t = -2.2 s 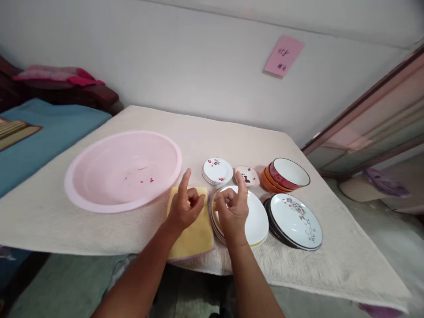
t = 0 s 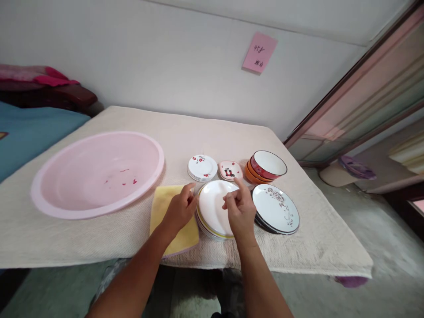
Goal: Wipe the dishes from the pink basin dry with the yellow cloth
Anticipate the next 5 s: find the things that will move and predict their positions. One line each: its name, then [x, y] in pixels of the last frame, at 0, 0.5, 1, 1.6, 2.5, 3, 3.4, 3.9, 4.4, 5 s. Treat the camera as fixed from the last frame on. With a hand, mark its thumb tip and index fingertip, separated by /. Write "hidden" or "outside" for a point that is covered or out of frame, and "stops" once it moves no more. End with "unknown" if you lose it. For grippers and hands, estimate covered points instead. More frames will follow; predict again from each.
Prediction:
stack of white and yellow-rimmed plates: [221, 209] [221, 209] [224, 211] [221, 213] [208, 206] [110, 167] [115, 169] [120, 175] [122, 177] [116, 179]
left hand: [197, 197]/[196, 184] [202, 198]/[195, 208] [206, 198]/[197, 207] [205, 203]/[196, 202] [187, 202]/[178, 201] [85, 171]/[87, 172] [100, 173]/[104, 172] [105, 179]/[110, 178] [109, 181]/[105, 184] [107, 212]/[113, 201]
right hand: [229, 194]/[233, 178] [246, 207]/[245, 222] [239, 213]/[242, 218] [235, 215]/[237, 217] [227, 207]/[231, 199] [134, 161]/[147, 147] [126, 163]/[135, 157] [132, 171]/[140, 169] [133, 174]/[141, 173] [178, 239]/[175, 227]

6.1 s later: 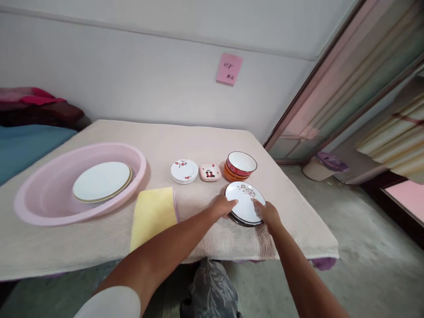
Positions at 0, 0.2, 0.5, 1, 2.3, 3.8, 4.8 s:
stack of dark-rimmed floral plates: [245, 203] [244, 207] [236, 213] [192, 193] [109, 175] stops
left hand: [240, 201]/[232, 201] [236, 206]/[228, 207] [227, 212]/[219, 211] [174, 198]/[170, 197] [92, 176]/[94, 183] stops

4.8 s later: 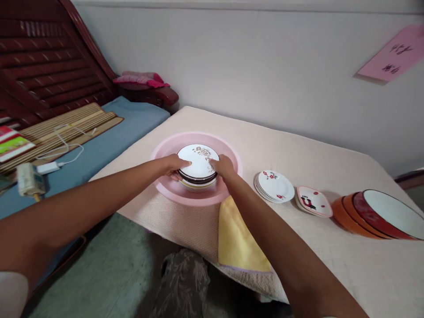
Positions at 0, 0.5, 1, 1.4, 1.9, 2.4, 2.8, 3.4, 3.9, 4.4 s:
stack of small red-flower plates: [274, 186] [274, 186] [274, 186] [274, 186] [276, 182] [278, 192] [280, 197] [297, 193] [226, 158] [197, 154]
left hand: [194, 164]/[187, 166] [195, 165]/[188, 163] [206, 171]/[204, 158] [287, 236]/[291, 229] [261, 209]/[259, 206] [254, 194]/[253, 193] [260, 190]/[257, 196] [271, 190]/[267, 197] [215, 163]/[213, 167] [189, 159]/[187, 160]
right hand: [210, 160]/[214, 159] [214, 162]/[214, 159] [268, 172]/[267, 166] [288, 194]/[289, 198] [276, 188]/[279, 189] [279, 202]/[280, 198] [282, 205]/[281, 201] [302, 201]/[294, 189] [240, 166]/[235, 157] [204, 158]/[206, 156]

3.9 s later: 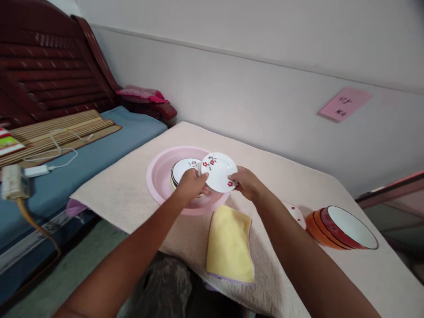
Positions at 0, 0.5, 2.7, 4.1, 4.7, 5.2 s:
stack of small red-flower plates: [219, 172] [193, 167] [194, 171] [193, 172] [194, 171] [191, 175]
left hand: [209, 176]/[207, 179] [186, 171]/[184, 171] [181, 164]/[176, 173] [178, 158]/[182, 169] [177, 157]/[182, 167] unknown
right hand: [230, 180]/[226, 172] [199, 171]/[200, 169] [208, 164]/[206, 169] [214, 165]/[206, 170] [213, 162]/[206, 168] [215, 161]/[210, 164]

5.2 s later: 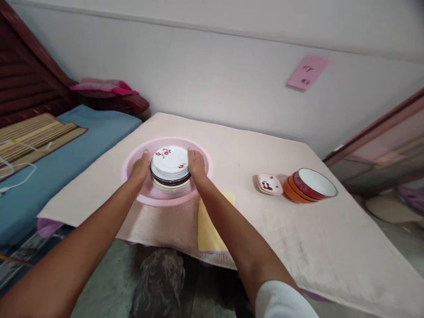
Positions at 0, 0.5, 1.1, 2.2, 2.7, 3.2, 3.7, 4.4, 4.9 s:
pink square cartoon dishes: [269, 185] [269, 185] [271, 183] [173, 155] stops
right hand: [191, 148]/[188, 153] [252, 183]/[249, 183] [271, 187]/[273, 187] [181, 157]/[181, 154] [181, 155]/[180, 151] [178, 154]/[176, 150] [210, 159]/[210, 159] [339, 189]/[330, 196] [317, 194]/[316, 193]

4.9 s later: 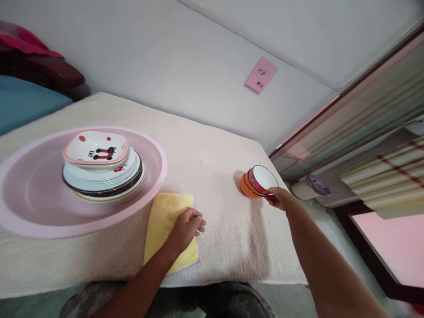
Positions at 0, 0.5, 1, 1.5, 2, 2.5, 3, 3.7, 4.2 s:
stack of red and orange bowls: [260, 181] [260, 183] [260, 182] [258, 182] [249, 184] [219, 192] [211, 195] [206, 194] [185, 202]
left hand: [202, 218]/[202, 218] [202, 218]/[203, 218] [205, 219]/[205, 219] [206, 219]/[207, 220] [208, 218]/[207, 217] [202, 210]/[198, 203] [198, 214]/[194, 205] [191, 213]/[187, 208] [162, 217]/[180, 193]
right hand: [264, 191]/[263, 190] [265, 187]/[268, 185] [265, 187]/[260, 184] [263, 190]/[256, 186] [255, 192]/[248, 185] [225, 195]/[218, 190] [216, 196]/[211, 187] unknown

